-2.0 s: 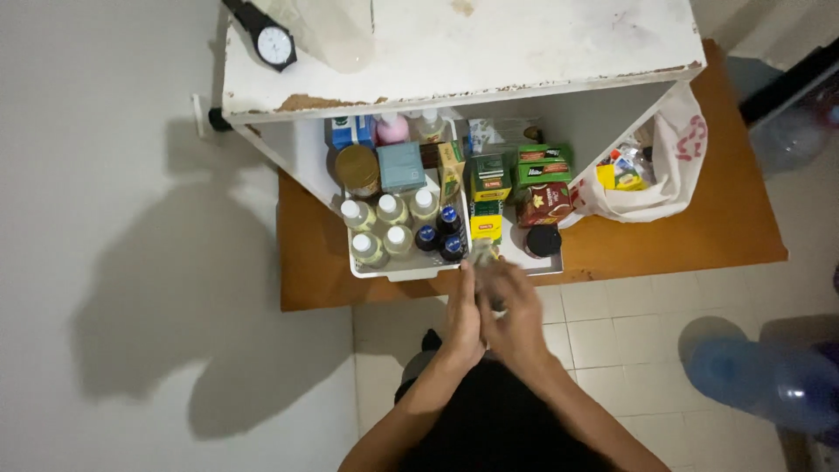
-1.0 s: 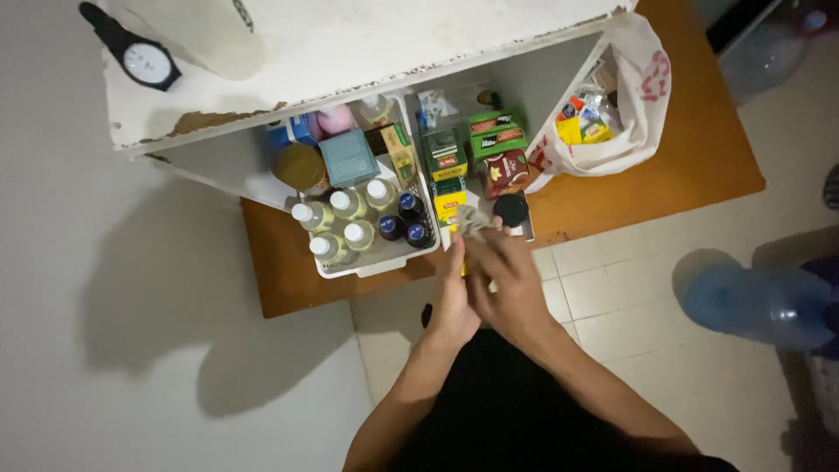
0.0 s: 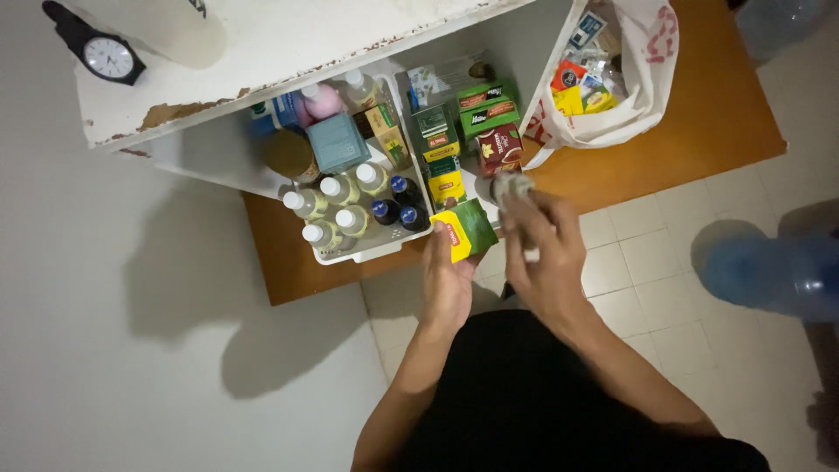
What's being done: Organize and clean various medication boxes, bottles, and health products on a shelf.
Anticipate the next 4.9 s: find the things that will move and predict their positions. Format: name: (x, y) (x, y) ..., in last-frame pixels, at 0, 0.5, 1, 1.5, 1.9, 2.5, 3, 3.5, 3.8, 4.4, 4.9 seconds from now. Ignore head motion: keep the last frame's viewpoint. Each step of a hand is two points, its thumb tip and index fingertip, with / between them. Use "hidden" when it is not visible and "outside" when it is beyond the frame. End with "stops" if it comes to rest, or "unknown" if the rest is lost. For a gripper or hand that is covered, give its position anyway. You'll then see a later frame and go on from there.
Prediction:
grey cleaning cloth: (511, 193) (480, 236) (540, 249) (552, 213) (550, 192) (562, 200) stops
yellow-green tea sachet: (465, 231) (470, 239) (500, 250) (494, 235) (479, 235) (463, 219) (436, 205) (435, 196) (453, 184) stops
left hand: (436, 226)/(453, 200) (440, 237)/(484, 238) (493, 252)/(487, 253) (485, 242)/(483, 241) (471, 245)/(471, 245) (456, 246)/(449, 234) (448, 227)/(441, 216) (448, 225)/(441, 212) (478, 234)/(480, 221) (603, 156)/(597, 121) (602, 149)/(593, 116)
right hand: (513, 225)/(512, 195) (478, 277)/(480, 231) (526, 252)/(527, 240) (563, 218)/(557, 201) (561, 200)/(561, 185) (479, 223)/(479, 221) (450, 209)/(451, 201) (454, 210)/(458, 192) (504, 221)/(502, 205) (603, 111)/(602, 100) (574, 125)/(572, 103)

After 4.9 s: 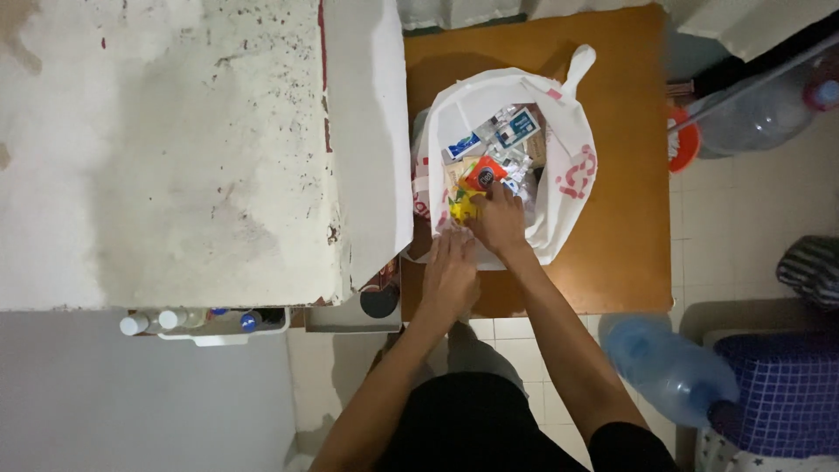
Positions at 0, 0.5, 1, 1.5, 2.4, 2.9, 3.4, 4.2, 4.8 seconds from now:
grey cleaning cloth: (457, 279) (457, 279) (457, 279) (457, 279) (302, 334) (381, 328) (346, 335) (353, 321) (353, 380)
yellow-green tea sachet: (465, 205) (468, 205) (487, 196) (396, 282) (308, 349) (297, 385) (300, 374) (286, 375) (273, 406)
left hand: (470, 272)/(470, 236) (473, 269)/(467, 237) (467, 266)/(463, 239) (396, 287)/(397, 283) (270, 354)/(304, 347) (286, 377)/(308, 359) (280, 374)/(333, 356) (274, 373)/(317, 359) (287, 409)/(280, 347)
right hand: (468, 223)/(472, 199) (461, 226)/(476, 206) (500, 206)/(500, 204) (457, 283)/(461, 279) (260, 406)/(247, 387) (356, 373)/(356, 357) (314, 405)/(307, 386) (319, 384)/(312, 362) (290, 417)/(294, 399)

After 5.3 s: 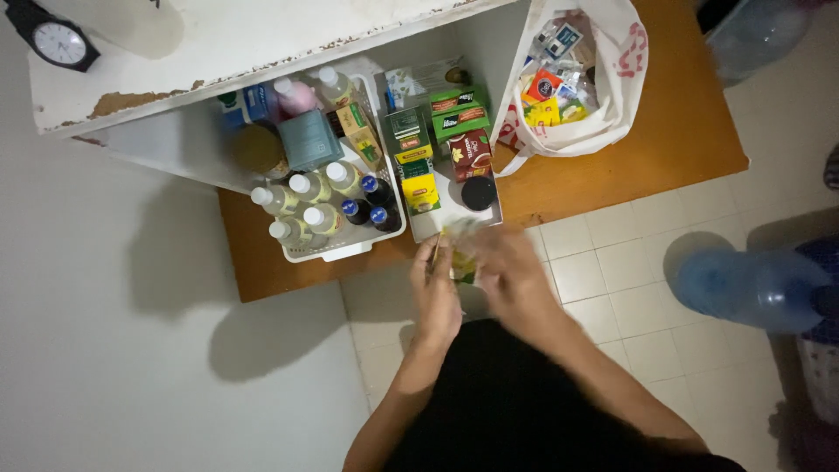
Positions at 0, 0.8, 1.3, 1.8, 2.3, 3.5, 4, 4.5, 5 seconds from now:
grey cleaning cloth: (467, 233) (544, 195) (531, 207) (531, 207) (531, 207) hidden hidden hidden (536, 195)
yellow-green tea sachet: (460, 260) (460, 266) (455, 257) (421, 215) (419, 198) hidden hidden (421, 196) (421, 196)
yellow-green tea sachet: hidden hidden hidden hidden hidden (552, 121) (556, 121) (584, 121) (493, 210)
left hand: (442, 244)/(449, 235) (446, 262)/(444, 256) (441, 256)/(444, 252) (432, 245)/(427, 237) (436, 222)/(440, 218) (585, 160)/(572, 140) (582, 159)/(568, 140) (579, 142)/(553, 131) (490, 204)/(490, 200)
right hand: (483, 270)/(485, 267) (541, 203)/(543, 190) (473, 261)/(477, 246) (438, 221)/(440, 215) (434, 216)/(439, 191) (558, 131)/(562, 109) (566, 117)/(572, 113) (601, 126)/(611, 121) (540, 213)/(548, 189)

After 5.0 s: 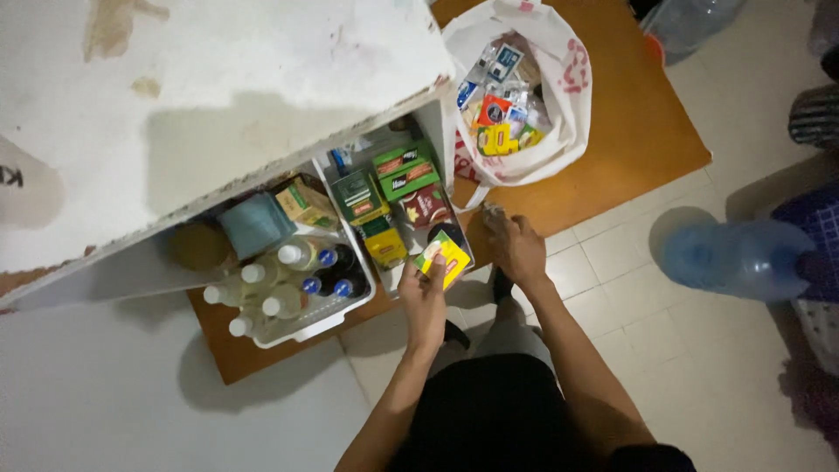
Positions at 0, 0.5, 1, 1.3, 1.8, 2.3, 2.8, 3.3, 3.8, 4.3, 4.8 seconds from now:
grey cleaning cloth: (493, 216) (462, 262) (435, 246) (428, 254) (404, 270) (407, 267) (429, 238) (406, 274) (474, 256) (417, 285) (495, 213)
yellow-green tea sachet: (444, 260) (421, 285) (421, 298) (408, 302) (386, 299) (385, 294) (391, 294) (403, 310) (400, 298) (408, 277) (404, 301)
left hand: (439, 257)/(441, 247) (407, 286)/(418, 271) (397, 301)/(414, 284) (379, 304)/(392, 284) (366, 301)/(396, 272) (373, 302)/(401, 277) (376, 303)/(402, 279) (369, 299)/(415, 287) (393, 295)/(399, 288) (388, 288)/(395, 275) (389, 302)/(391, 294)
right hand: (498, 240)/(502, 215) (476, 288)/(470, 274) (452, 291)/(439, 275) (436, 302)/(426, 287) (412, 318)/(403, 306) (411, 328)/(392, 307) (440, 297)/(414, 273) (414, 335)/(397, 300) (450, 293)/(451, 277) (435, 344)/(411, 316) (494, 218)/(487, 207)

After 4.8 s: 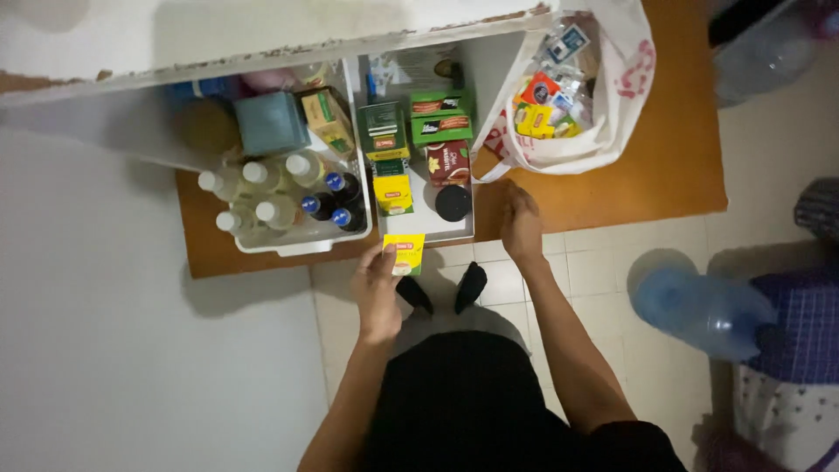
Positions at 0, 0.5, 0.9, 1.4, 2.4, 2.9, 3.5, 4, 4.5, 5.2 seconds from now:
grey cleaning cloth: (511, 199) (513, 214) (513, 214) (513, 214) (513, 214) hidden hidden (498, 202) (475, 227) (431, 209)
yellow-green tea sachet: (402, 254) (402, 254) (393, 234) (381, 200) (392, 195) stops
yellow-green tea sachet: (534, 121) (534, 121) (534, 121) (534, 121) (534, 121) (538, 122) (585, 119) (480, 187) (420, 232) (399, 261)
left hand: (388, 251)/(391, 245) (388, 256)/(389, 247) (387, 257)/(382, 241) (403, 234)/(393, 217) (539, 202)/(543, 176) (551, 160)/(547, 132) (574, 135)/(559, 110) (472, 193)/(460, 181) (411, 242)/(414, 227) (385, 257)/(412, 239)
right hand: (512, 201)/(509, 188) (424, 269)/(425, 250) (418, 245)/(419, 236) (403, 216)/(406, 205) (579, 155)/(580, 145) (541, 137)/(551, 116) (588, 132)/(583, 114) (490, 222)/(505, 189) (469, 257)/(470, 232) (416, 277)/(409, 248)

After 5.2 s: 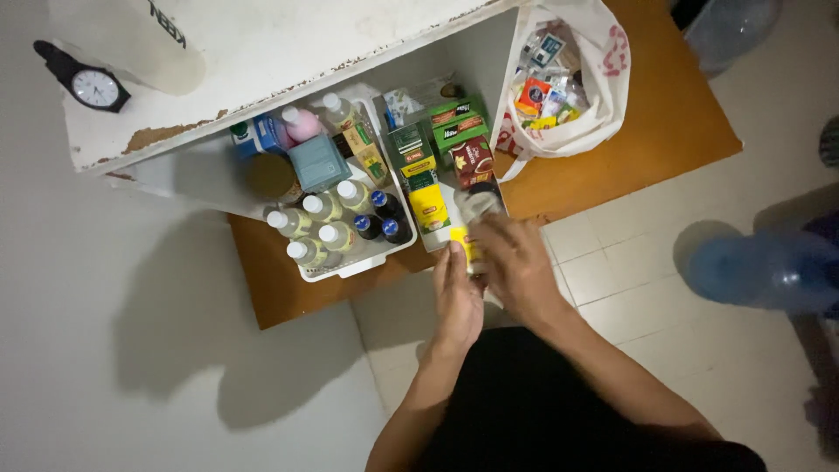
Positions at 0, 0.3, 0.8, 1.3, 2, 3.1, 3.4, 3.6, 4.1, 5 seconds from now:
grey cleaning cloth: (477, 207) (493, 244) (471, 222) (481, 216) (518, 252) (484, 223) (537, 212) (535, 202) (527, 205) (527, 205)
yellow-green tea sachet: (465, 248) (483, 246) (474, 249) (465, 251) (483, 246) (466, 261) (464, 262) (464, 262) (463, 248) (437, 229)
left hand: (452, 247)/(470, 231) (467, 241)/(476, 234) (453, 240)/(480, 226) (454, 247)/(472, 238) (469, 242)/(462, 237) (454, 247)/(460, 249) (452, 255)/(458, 255) (453, 256)/(457, 259) (449, 256)/(444, 245) (447, 241)/(445, 234)
right hand: (485, 255)/(476, 227) (506, 252)/(497, 227) (485, 271)/(471, 244) (494, 241)/(486, 218) (488, 244)/(493, 235) (489, 254)/(480, 229) (541, 204)/(542, 191) (543, 204)/(546, 190) (472, 247)/(474, 246) (450, 242)/(456, 216)

